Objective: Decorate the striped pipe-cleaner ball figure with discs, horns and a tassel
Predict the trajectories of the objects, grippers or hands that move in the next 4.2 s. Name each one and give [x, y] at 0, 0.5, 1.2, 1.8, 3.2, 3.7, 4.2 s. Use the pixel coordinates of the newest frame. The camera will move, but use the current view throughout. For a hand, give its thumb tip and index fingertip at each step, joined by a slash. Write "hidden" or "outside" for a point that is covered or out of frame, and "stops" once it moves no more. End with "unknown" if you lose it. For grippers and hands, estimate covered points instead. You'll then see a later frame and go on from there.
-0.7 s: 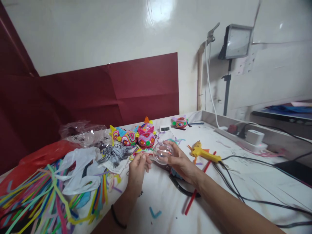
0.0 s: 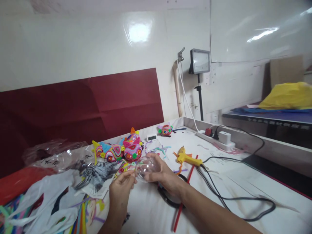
clear plastic ball: [146, 169] [144, 171] [144, 169] [147, 167] [154, 159] [149, 163] [154, 156]
left hand: [136, 173]/[134, 172] [128, 171]/[128, 182] [136, 174]/[135, 176] [132, 168]/[132, 179] [159, 208]/[166, 214] unknown
right hand: [145, 180]/[147, 157] [143, 182]/[146, 159] [144, 178]/[147, 158] [145, 175]/[149, 157] [149, 163]/[153, 151] [147, 167]/[150, 154] [151, 163]/[156, 146]

